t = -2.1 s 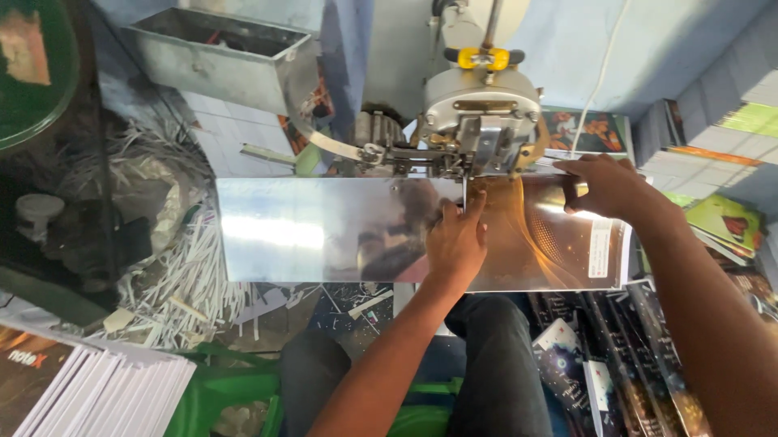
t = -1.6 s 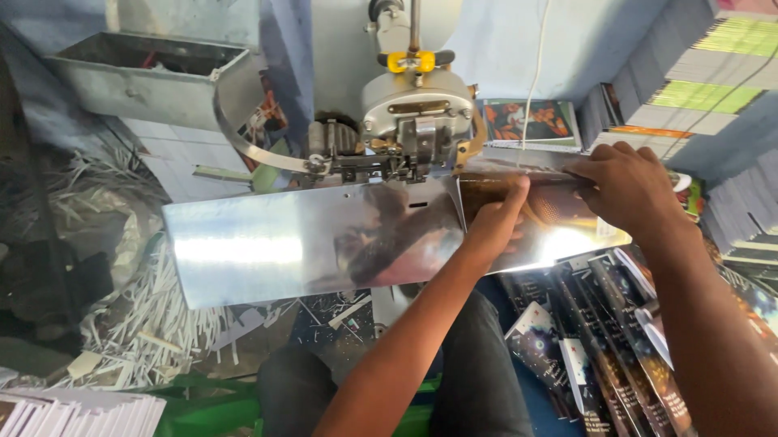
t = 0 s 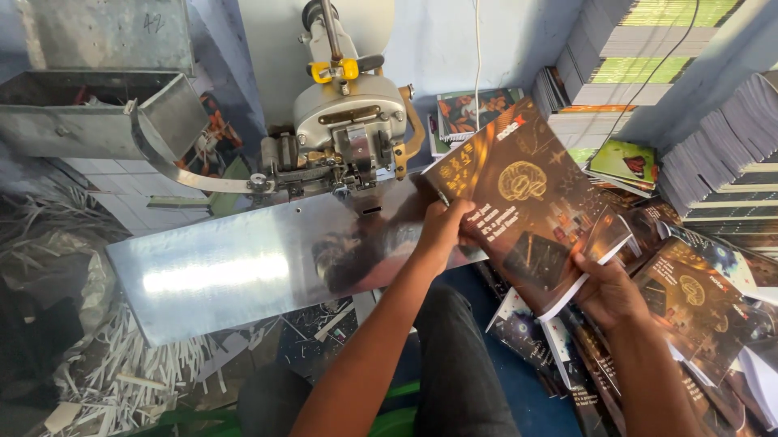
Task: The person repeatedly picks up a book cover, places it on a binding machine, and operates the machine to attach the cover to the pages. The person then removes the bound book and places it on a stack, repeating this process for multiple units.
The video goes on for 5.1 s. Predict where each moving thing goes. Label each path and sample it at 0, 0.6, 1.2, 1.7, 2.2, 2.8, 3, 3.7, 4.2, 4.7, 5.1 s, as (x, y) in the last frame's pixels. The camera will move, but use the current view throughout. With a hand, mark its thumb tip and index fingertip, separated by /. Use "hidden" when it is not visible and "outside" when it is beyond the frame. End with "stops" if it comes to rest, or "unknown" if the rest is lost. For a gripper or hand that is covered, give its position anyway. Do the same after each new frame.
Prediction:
brown noteX notebook: (529, 204) (538, 212) (724, 238) outside (675, 296) (675, 296) (675, 296) (675, 296) (675, 296) hidden hidden
left hand: (468, 203)/(478, 210) (469, 206)/(472, 210) (489, 212)/(474, 195) (486, 213)/(470, 197) (484, 213)/(470, 196) (470, 222)/(456, 202) (446, 228)/(433, 206) (351, 237)/(334, 216) (278, 254)/(258, 233) (189, 291)/(158, 274) (85, 375)/(30, 366)
right hand: (580, 259)/(581, 242) (581, 274)/(575, 267) (717, 300)/(721, 296) (769, 298)/(759, 290) (685, 289)/(663, 296) (628, 198)/(621, 200) (573, 186)/(572, 180) (400, 213)/(402, 184) (312, 255)/(296, 226) (236, 262)/(206, 226) (213, 269)/(194, 224)

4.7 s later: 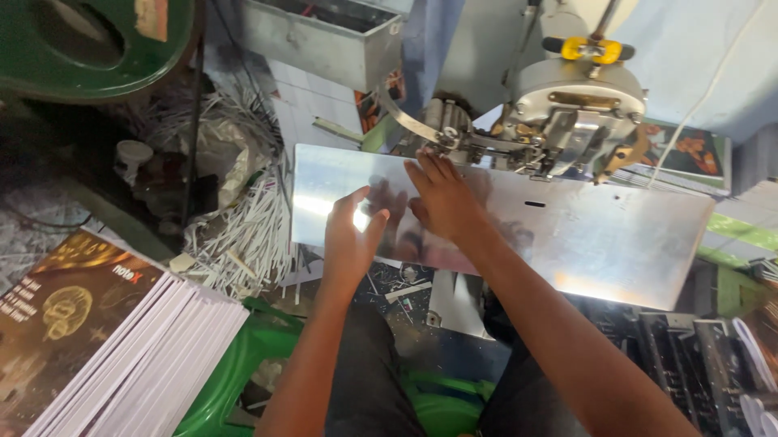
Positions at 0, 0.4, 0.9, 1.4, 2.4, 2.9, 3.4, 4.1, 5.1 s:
brown noteX notebook: (63, 323) (63, 323) (22, 365) (29, 372) (43, 401) (74, 403) (53, 405) (220, 278) (318, 238)
left hand: (383, 213)/(364, 187) (284, 243)/(256, 216) (176, 303)/(126, 282) (167, 327)/(148, 301) (174, 399)/(165, 371) (116, 434)/(127, 426) (140, 405)/(118, 394) (208, 319)/(215, 290) (284, 208)/(282, 185)
right hand: (414, 205)/(409, 162) (388, 202)/(394, 156) (386, 209)/(393, 162) (388, 205)/(398, 158) (196, 339)/(202, 346) (201, 371)/(213, 371) (220, 368)/(225, 358) (319, 254)/(310, 246) (401, 242)/(393, 240)

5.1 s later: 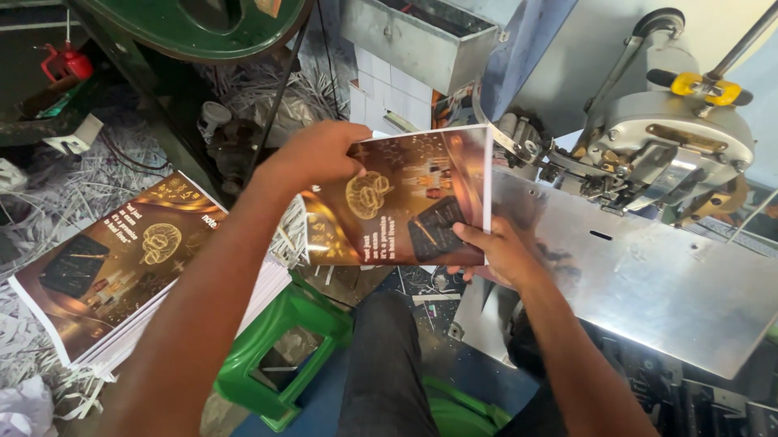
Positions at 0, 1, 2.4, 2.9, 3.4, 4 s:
brown noteX notebook: (399, 198) (411, 204) (351, 168) (380, 171) (415, 199) (428, 206)
left hand: (359, 172)/(361, 151) (333, 177)/(329, 171) (281, 194)/(281, 172) (276, 128)/(309, 143) (351, 140)/(351, 136) (383, 147)/(377, 140)
right hand: (458, 228)/(448, 227) (465, 237)/(461, 227) (435, 242)/(428, 234) (443, 212)/(435, 201) (485, 190)/(480, 183) (504, 194)/(508, 212)

